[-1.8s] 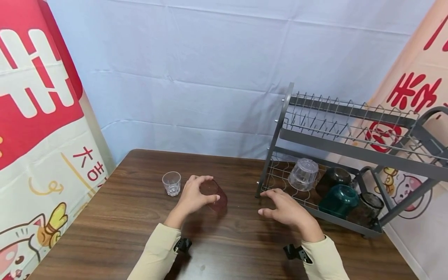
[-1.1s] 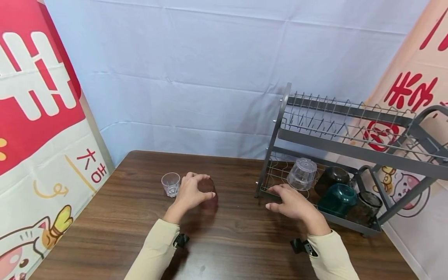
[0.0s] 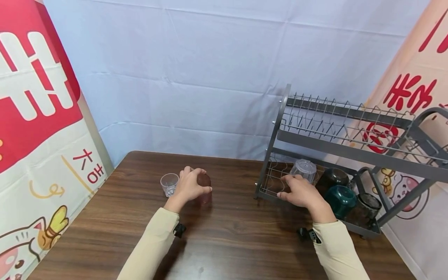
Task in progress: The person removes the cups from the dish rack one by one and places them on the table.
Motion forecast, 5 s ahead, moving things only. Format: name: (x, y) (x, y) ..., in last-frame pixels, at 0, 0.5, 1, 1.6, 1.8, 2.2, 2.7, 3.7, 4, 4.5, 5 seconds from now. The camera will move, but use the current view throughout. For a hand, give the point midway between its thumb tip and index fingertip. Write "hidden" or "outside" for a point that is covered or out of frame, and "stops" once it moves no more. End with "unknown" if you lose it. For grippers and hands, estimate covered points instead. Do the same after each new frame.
left hand: (214, 181) (214, 179) (214, 178) (212, 177) (212, 176) (212, 175) (211, 175) (221, 180) (225, 182) (232, 188) (238, 193)
right hand: (285, 186) (290, 181) (294, 175) (299, 171) (300, 170) (301, 170) (301, 168) (302, 167) stops

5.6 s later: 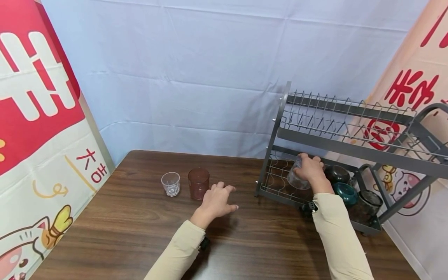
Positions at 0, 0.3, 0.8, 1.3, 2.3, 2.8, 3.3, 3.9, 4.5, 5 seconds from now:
large clear faceted cup: (300, 173) (300, 173) (300, 171) (297, 175) (288, 182) (285, 184) (281, 185) (270, 186) (261, 187) (257, 188)
left hand: (242, 197) (244, 195) (247, 187) (246, 189) (254, 191) (257, 191) (256, 186) (256, 185) (253, 182) (251, 183)
right hand: (303, 161) (303, 161) (303, 157) (301, 160) (296, 169) (296, 171) (293, 172) (284, 174) (275, 177) (272, 178)

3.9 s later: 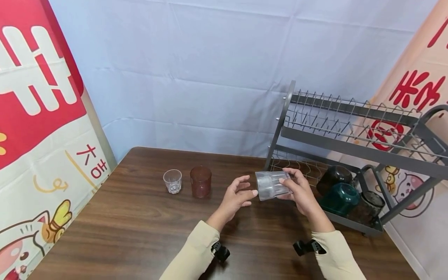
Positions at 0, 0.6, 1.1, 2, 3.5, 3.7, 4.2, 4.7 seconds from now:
large clear faceted cup: (272, 185) (264, 186) (260, 188) (253, 188) (237, 186) (235, 185) (232, 185) (230, 185)
left hand: (258, 184) (256, 181) (253, 182) (249, 183) (243, 180) stops
right hand: (287, 174) (277, 176) (274, 177) (271, 180) (287, 181) (290, 182) (296, 183) (303, 184)

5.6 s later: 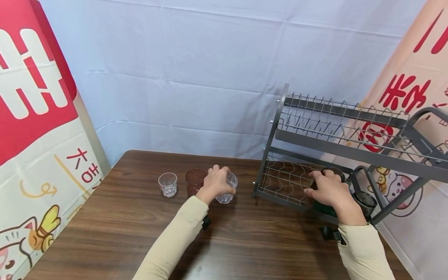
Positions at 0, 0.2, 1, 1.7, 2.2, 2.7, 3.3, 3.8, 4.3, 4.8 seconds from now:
teal translucent cup: (329, 205) (329, 205) (329, 205) (328, 199) (330, 197) (322, 198) (310, 197) (298, 196) (283, 195) (276, 198)
left hand: (238, 182) (237, 182) (237, 182) (237, 181) (238, 179) (241, 184) (245, 187) (246, 191) (248, 188) (250, 192)
right hand: (311, 183) (317, 184) (329, 189) (329, 186) (327, 181) (320, 182) (312, 182) (307, 180) (298, 181) (288, 184)

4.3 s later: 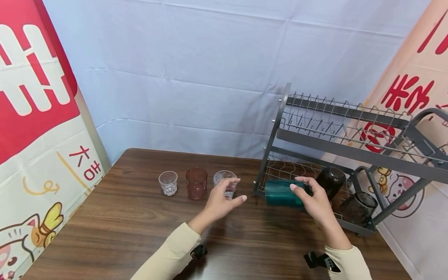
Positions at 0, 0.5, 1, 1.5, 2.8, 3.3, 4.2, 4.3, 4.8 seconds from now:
teal translucent cup: (285, 194) (275, 195) (265, 197) (258, 199) (250, 199) (235, 197) (216, 201) (214, 201) (204, 203)
left hand: (248, 188) (251, 191) (249, 189) (250, 190) (244, 189) (235, 187) (222, 193) (221, 193) (213, 194)
right hand: (299, 181) (289, 184) (279, 186) (272, 188) (271, 191) (277, 192) (293, 191) (294, 191) (303, 189)

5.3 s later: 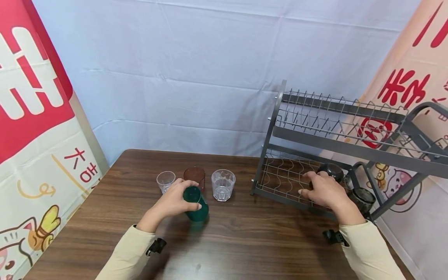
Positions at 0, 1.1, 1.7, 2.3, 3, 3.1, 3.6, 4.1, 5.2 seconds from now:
teal translucent cup: (195, 204) (180, 206) (171, 204) (164, 201) (158, 201) stops
dark smoky brown cup: (329, 176) (329, 176) (329, 176) (325, 181) (324, 180) (324, 180) (324, 178) (325, 177) (318, 181)
left hand: (205, 195) (190, 195) (181, 193) (174, 190) (168, 189) (169, 189) (171, 190) (170, 183) (177, 187)
right hand: (305, 184) (318, 178) (325, 172) (326, 167) stops

